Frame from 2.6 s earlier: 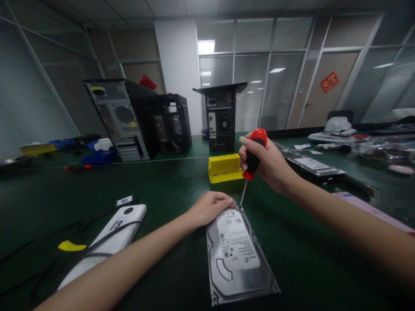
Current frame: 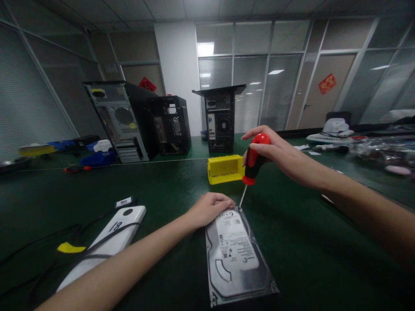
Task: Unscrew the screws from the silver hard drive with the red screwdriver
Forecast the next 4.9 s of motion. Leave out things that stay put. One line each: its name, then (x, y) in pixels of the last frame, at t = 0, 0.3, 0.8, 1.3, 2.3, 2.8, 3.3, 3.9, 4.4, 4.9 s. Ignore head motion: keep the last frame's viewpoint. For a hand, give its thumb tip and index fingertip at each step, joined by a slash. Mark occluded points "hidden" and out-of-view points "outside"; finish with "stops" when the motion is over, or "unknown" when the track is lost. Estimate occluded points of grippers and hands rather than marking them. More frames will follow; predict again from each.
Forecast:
red and black screwdriver: (252, 169) (251, 168) (248, 166) (250, 167) (246, 168) (244, 167) (249, 169) (249, 165) (242, 162) (237, 156)
silver hard drive: (237, 252) (237, 252) (237, 252) (237, 252) (237, 252) (237, 252) (237, 252) (237, 252) (235, 250) (235, 217)
left hand: (232, 202)/(237, 207) (232, 202)/(237, 207) (232, 203)/(237, 207) (232, 203)/(236, 207) (231, 203)/(238, 202) (232, 204)/(238, 202) (233, 203)/(237, 202) (241, 299)/(261, 265) (241, 304)/(256, 260) (239, 252)/(251, 224)
right hand: (252, 146)/(244, 141) (247, 153)/(244, 146) (248, 144)/(242, 143) (250, 141)/(243, 137) (246, 142)/(240, 142) (245, 142)/(236, 137) (242, 149)/(241, 142) (237, 149)/(241, 141) (240, 138)/(233, 138) (231, 140)/(230, 139)

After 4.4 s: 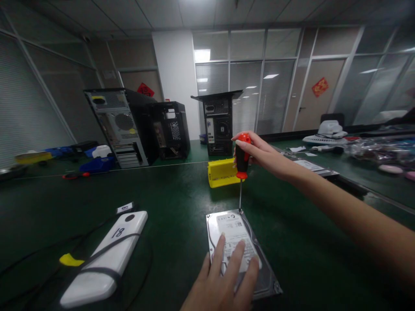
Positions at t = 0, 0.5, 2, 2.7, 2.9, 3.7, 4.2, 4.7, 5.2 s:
red and black screwdriver: (242, 165) (237, 160) (257, 153) (257, 156) (253, 155) (250, 156) stops
silver hard drive: (238, 252) (237, 219) (240, 218) stops
left hand: (245, 307)/(259, 262) (242, 254)/(253, 226) (245, 248)/(251, 222) stops
right hand: (240, 143)/(233, 142) (231, 144)/(230, 143) (254, 143)/(253, 137) (259, 154)/(253, 153) (255, 158)/(248, 156) (252, 159)/(245, 156) stops

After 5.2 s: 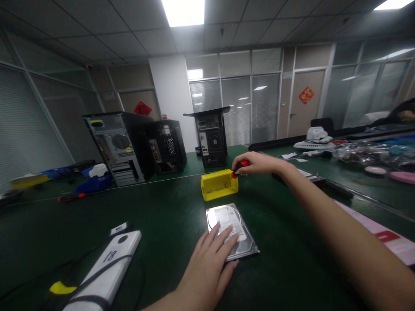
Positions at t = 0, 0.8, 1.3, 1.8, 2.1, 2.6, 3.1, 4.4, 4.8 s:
red and black screwdriver: (237, 171) (237, 171) (236, 172) (234, 170) (233, 171) (236, 177) (234, 179) (241, 170) (241, 169)
right hand: (238, 174)/(234, 171) (238, 175)/(234, 172) (238, 175)/(233, 172) (238, 171)/(232, 166) (240, 159)/(229, 150) (240, 162)/(227, 154) (240, 167)/(226, 158) (236, 165)/(235, 158) (236, 162)/(235, 156)

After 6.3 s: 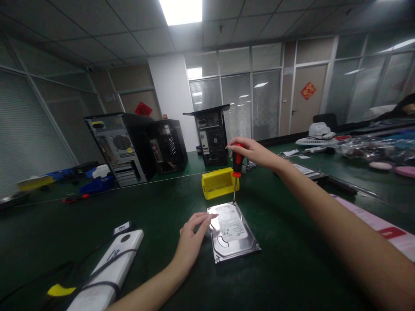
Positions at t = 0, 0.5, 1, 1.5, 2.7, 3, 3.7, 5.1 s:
red and black screwdriver: (237, 167) (234, 168) (235, 168) (235, 167) (236, 169) (236, 168) (236, 168) (229, 170)
left hand: (211, 216)/(218, 216) (207, 214)/(216, 216) (216, 221)/(220, 220) (215, 221)/(219, 220) (208, 216)/(216, 226) (207, 216)/(215, 229) (217, 223)/(218, 223) (218, 225)/(217, 225)
right hand: (231, 147)/(228, 149) (229, 151)/(226, 145) (232, 147)/(226, 150) (232, 149)/(225, 143) (228, 153)/(227, 150) (232, 148)/(227, 146) (230, 152)/(229, 148) (230, 156)/(226, 147)

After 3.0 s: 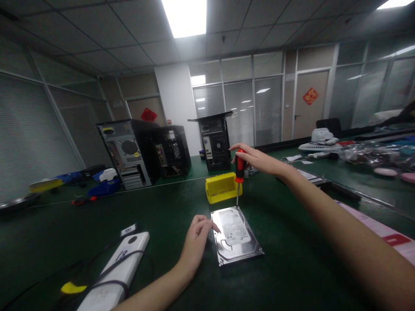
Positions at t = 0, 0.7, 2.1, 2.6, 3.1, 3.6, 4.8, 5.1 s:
red and black screwdriver: (239, 173) (239, 173) (233, 175) (232, 176) (232, 177) (230, 177) (223, 184) (221, 186)
left hand: (211, 219)/(219, 232) (221, 226)/(221, 226) (222, 228)/(221, 228) (222, 228)/(221, 228) (223, 229)/(222, 229) (223, 228)/(221, 229) (208, 215)/(216, 216) (217, 220)/(220, 218)
right hand: (235, 154)/(230, 152) (233, 158)/(232, 154) (233, 162)/(230, 153) (233, 162)/(231, 154) (232, 163)/(230, 156) (231, 164)/(228, 156) (224, 174)/(220, 164) (221, 174)/(218, 164)

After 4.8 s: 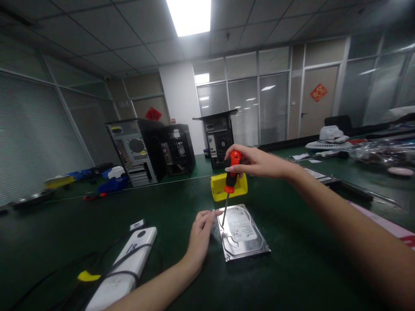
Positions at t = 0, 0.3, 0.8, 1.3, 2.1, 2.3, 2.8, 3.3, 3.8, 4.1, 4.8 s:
red and black screwdriver: (230, 181) (228, 183) (224, 184) (223, 184) (225, 186) (225, 186) (226, 184) (230, 179) (238, 168) stops
left hand: (214, 211)/(222, 213) (223, 217)/(226, 215) (224, 218)/(224, 215) (223, 219)/(224, 215) (223, 221)/(223, 216) (223, 221)/(224, 216) (223, 220)/(223, 215) (220, 215)/(224, 215) (226, 222)/(227, 218) (227, 222)/(227, 220) (226, 221)/(226, 221)
right hand: (231, 171)/(227, 161) (228, 172)/(225, 161) (222, 174)/(218, 160) (222, 175)/(217, 161) (225, 175)/(219, 163) (225, 175)/(220, 163) (226, 173)/(221, 162) (231, 166)/(225, 154) (241, 154)/(236, 143) (240, 155)/(234, 145) (239, 156)/(233, 146)

